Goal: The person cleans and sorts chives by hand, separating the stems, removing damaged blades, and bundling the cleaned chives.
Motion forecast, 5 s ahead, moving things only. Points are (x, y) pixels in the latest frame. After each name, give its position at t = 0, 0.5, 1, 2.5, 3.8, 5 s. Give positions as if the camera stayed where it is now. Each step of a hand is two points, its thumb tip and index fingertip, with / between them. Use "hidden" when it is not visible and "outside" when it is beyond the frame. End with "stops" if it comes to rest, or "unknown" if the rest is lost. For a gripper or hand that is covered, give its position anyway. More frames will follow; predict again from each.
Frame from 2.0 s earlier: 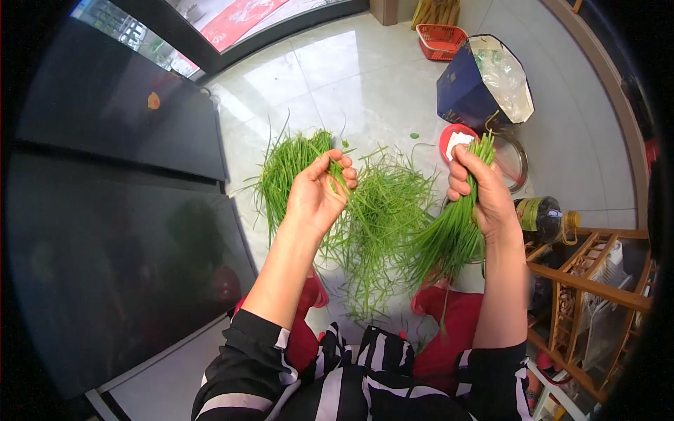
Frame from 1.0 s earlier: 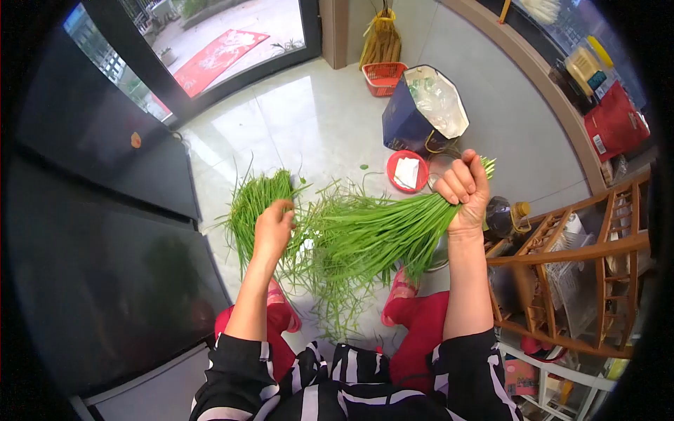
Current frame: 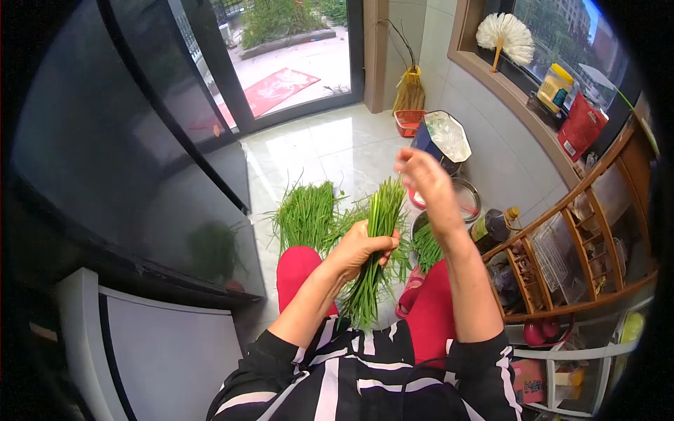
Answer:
bunch of green chives: (375, 248) (358, 253) (329, 253) (327, 265) (310, 274) (324, 265)
left hand: (398, 242)/(395, 239) (344, 219)/(350, 222) (279, 218)/(288, 217) (293, 228)/(302, 233) (273, 230)/(279, 239) (300, 225)/(311, 232)
right hand: (410, 162)/(400, 158) (413, 190)/(400, 194) (418, 243)/(415, 235) (369, 242)/(364, 242) (347, 289)/(353, 283) (378, 253)/(380, 244)

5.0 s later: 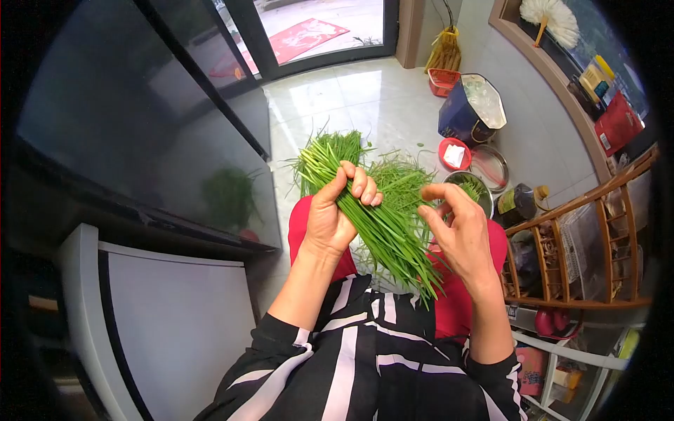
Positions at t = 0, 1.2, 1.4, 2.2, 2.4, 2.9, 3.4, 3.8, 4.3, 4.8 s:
bunch of green chives: (364, 216) (372, 212) (372, 212) (352, 196) (353, 193) (358, 194) (358, 192) (352, 185) stops
left hand: (340, 167)/(352, 175) (361, 178)/(374, 178) (367, 181)/(380, 182) (294, 162)/(306, 164) (294, 160)/(307, 162) (301, 158)/(317, 161) (300, 161)/(318, 163) (283, 157)/(298, 161) (269, 156)/(282, 159) (283, 157)/(300, 160)
right hand: (427, 208)/(430, 198) (399, 214)/(404, 207) (391, 213)/(397, 210) (468, 193)/(471, 185) (466, 203)/(469, 193) (424, 231)/(420, 219) (404, 229)/(409, 226) (439, 223)/(434, 225) (438, 225)/(443, 222) (410, 212)/(417, 207)

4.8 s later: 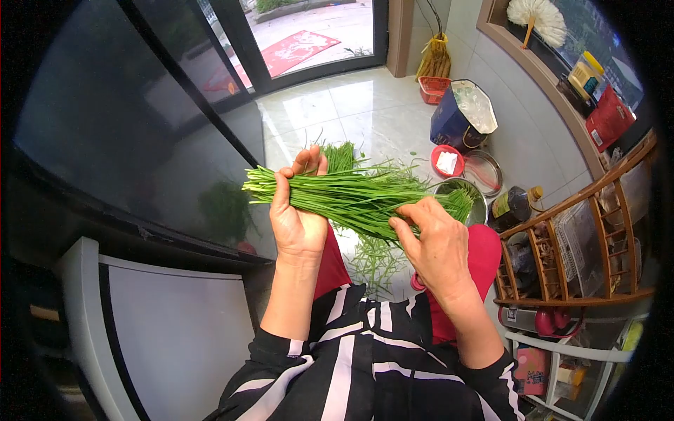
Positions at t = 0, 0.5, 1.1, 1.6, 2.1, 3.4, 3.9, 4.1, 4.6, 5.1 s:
left hand: (275, 172)/(291, 174) (279, 173)/(294, 176) (267, 184)/(281, 178) (269, 179)/(282, 176) (288, 174)/(302, 176) (269, 182)/(280, 181) (268, 180)/(278, 181) (268, 179)/(278, 180) (277, 170)/(288, 180) (247, 169)/(265, 182)
right hand: (399, 221)/(406, 216) (398, 216)/(402, 214) (436, 227)/(428, 228) (429, 227)/(435, 222) (398, 216)/(407, 211) (408, 229)/(411, 224) (401, 229)/(397, 233) (399, 235)/(399, 237) (429, 218)/(423, 216) (445, 216)/(448, 215)

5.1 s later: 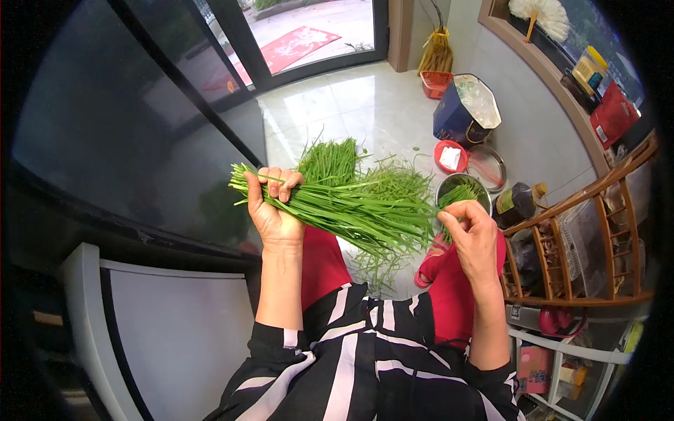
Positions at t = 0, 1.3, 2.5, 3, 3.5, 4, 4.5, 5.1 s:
bunch of green chives: (329, 207) (322, 211) (329, 225) (328, 227) (332, 228) (330, 231) (340, 232) (344, 231)
left hand: (243, 171)/(261, 184) (255, 174)/(277, 192) (251, 185)/(277, 210) (255, 189)/(281, 214) (257, 189)/(283, 213) (262, 190)/(288, 215) (274, 189)/(295, 216) (285, 183)/(304, 213)
right hand: (447, 216)/(451, 216) (390, 236)/(396, 230) (387, 238)/(389, 230) (386, 224)/(385, 220) (412, 220)/(415, 214) (375, 249)/(380, 239) (409, 200)/(405, 208) (383, 231)/(388, 225)

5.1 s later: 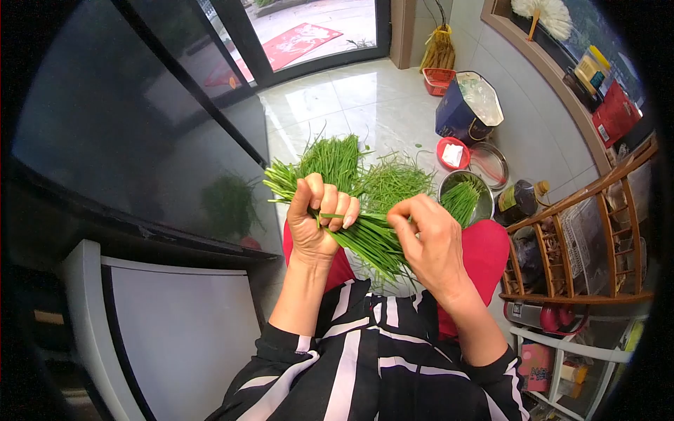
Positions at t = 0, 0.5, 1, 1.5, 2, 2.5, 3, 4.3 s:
bunch of green chives: (352, 225) (337, 212) (341, 208) (350, 216) (353, 211) (352, 211) (355, 216) (370, 231)
left hand: (292, 177)/(311, 207) (262, 169)/(281, 190) (281, 164)/(301, 186) (288, 165)/(307, 190) (291, 168)/(313, 184) (316, 171)/(339, 186) (336, 173)/(351, 192) (380, 192)/(375, 208)
right hand: (391, 225)/(396, 220) (461, 200)/(462, 192) (379, 244)/(386, 234) (412, 202)/(404, 206) (435, 203)/(435, 194) (378, 223)/(386, 217) (386, 215)/(391, 211) (474, 158)/(477, 153)

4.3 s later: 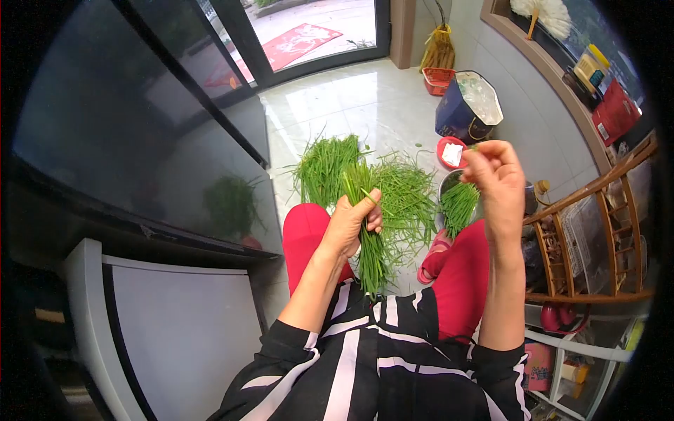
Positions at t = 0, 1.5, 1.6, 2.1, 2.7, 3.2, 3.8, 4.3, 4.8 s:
bunch of green chives: (369, 229) (369, 220) (367, 217) (373, 210) (386, 215) (383, 226) (379, 232) (371, 230) (373, 226)
left hand: (378, 191)/(374, 207) (360, 177)/(369, 194) (352, 173)/(362, 189) (348, 171)/(361, 178) (358, 195)/(390, 172) (367, 192)/(387, 178) (359, 210)/(395, 175) (357, 204)/(387, 175) (369, 202)/(387, 176)
right hand: (471, 156)/(474, 152) (444, 185)/(444, 174) (439, 192)/(440, 176) (379, 233)/(389, 198) (388, 219)/(381, 229) (387, 230)/(375, 237) (396, 229)/(377, 238) (396, 228)/(366, 253) (397, 230)/(397, 227)

